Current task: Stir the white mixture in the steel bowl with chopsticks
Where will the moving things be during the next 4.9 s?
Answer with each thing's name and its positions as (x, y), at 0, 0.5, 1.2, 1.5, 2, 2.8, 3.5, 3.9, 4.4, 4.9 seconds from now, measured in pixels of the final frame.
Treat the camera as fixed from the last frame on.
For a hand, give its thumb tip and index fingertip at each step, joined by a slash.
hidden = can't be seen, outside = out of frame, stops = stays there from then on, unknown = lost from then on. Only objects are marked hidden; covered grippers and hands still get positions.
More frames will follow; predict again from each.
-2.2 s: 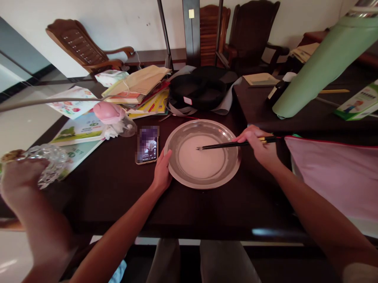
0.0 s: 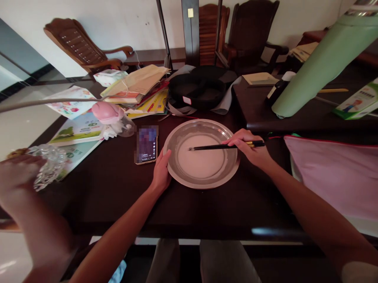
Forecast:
pair of black chopsticks: (226, 146) (228, 145) (245, 145) (230, 144) (234, 144) (227, 150) (243, 142) (229, 145) (233, 144) (235, 143)
right hand: (234, 140)/(230, 147) (235, 140)/(230, 147) (257, 128)/(246, 144) (238, 137)/(232, 145) (241, 135)/(235, 144) (235, 141)/(230, 151) (252, 129)/(243, 142) (237, 138)/(232, 146) (241, 135)/(235, 145) (243, 134)/(236, 144)

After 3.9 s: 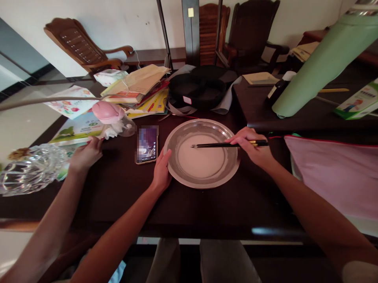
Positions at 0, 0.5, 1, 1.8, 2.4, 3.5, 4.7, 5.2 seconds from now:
pair of black chopsticks: (229, 145) (233, 144) (235, 143) (225, 150) (236, 143) (242, 147) (237, 143) (241, 144)
right hand: (237, 138)/(232, 146) (241, 135)/(235, 145) (243, 134)/(236, 144) (233, 143)/(228, 151) (245, 131)/(238, 143) (253, 131)/(244, 146) (246, 132)/(239, 144) (251, 129)/(243, 144)

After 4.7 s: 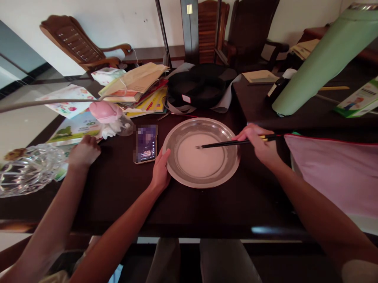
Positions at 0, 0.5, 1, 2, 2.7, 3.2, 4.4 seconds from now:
pair of black chopsticks: (236, 142) (241, 143) (248, 142) (238, 149) (233, 143) (239, 142) (225, 149)
right hand: (245, 131)/(238, 143) (250, 128)/(243, 143) (256, 124)/(248, 139) (244, 134)/(238, 148) (241, 133)/(236, 143) (248, 128)/(241, 141) (233, 141)/(230, 150)

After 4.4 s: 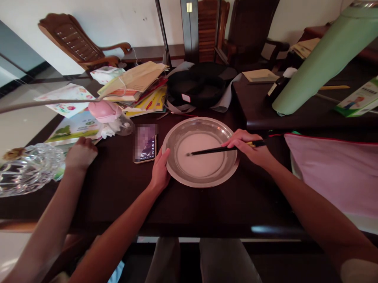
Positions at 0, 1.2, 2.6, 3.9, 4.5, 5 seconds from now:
pair of black chopsticks: (225, 149) (243, 148) (250, 143) (250, 141) (240, 148) (232, 150)
right hand: (234, 141)/(230, 150) (252, 129)/(245, 146) (270, 122)/(255, 136) (261, 121)/(252, 139) (248, 131)/(241, 147) (239, 136)/(233, 151)

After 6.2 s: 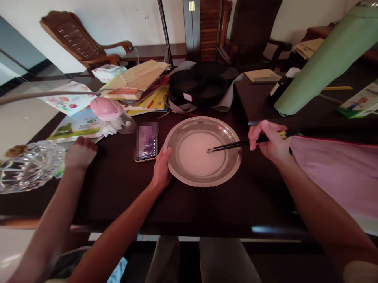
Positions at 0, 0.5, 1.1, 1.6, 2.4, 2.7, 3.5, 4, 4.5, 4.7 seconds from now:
pair of black chopsticks: (252, 141) (252, 143) (240, 151) (232, 151) (251, 146) (243, 143) (231, 146) (238, 141) (245, 140) (247, 146)
right hand: (261, 123)/(251, 141) (263, 124)/(254, 142) (247, 135)/(239, 151) (239, 139)/(233, 153) (261, 128)/(251, 147) (247, 130)/(240, 145) (237, 138)/(232, 151) (242, 132)/(239, 145) (258, 123)/(252, 131) (266, 129)/(255, 130)

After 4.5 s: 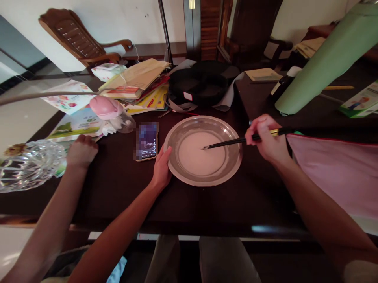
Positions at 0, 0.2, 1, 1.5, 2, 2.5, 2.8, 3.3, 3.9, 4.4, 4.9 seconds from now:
pair of black chopsticks: (246, 139) (247, 145) (250, 137) (243, 139) (238, 144) (230, 140) (241, 141) (236, 142) (243, 138) (250, 138) (242, 144)
left hand: (173, 147)/(175, 141) (172, 147)/(175, 141) (173, 147)/(175, 141) (172, 148)/(175, 142) (172, 148)/(175, 141) (172, 147)/(175, 141) (172, 148)/(175, 141) (165, 143)/(169, 145) (166, 139)/(168, 147) (167, 143)/(176, 140) (167, 143)/(174, 138)
right hand: (259, 123)/(252, 130) (267, 129)/(256, 129) (264, 116)/(258, 131) (253, 123)/(254, 125) (262, 120)/(250, 129) (242, 130)/(242, 127) (253, 122)/(252, 126) (262, 123)/(248, 131) (265, 115)/(257, 128) (263, 116)/(261, 130) (256, 124)/(252, 138)

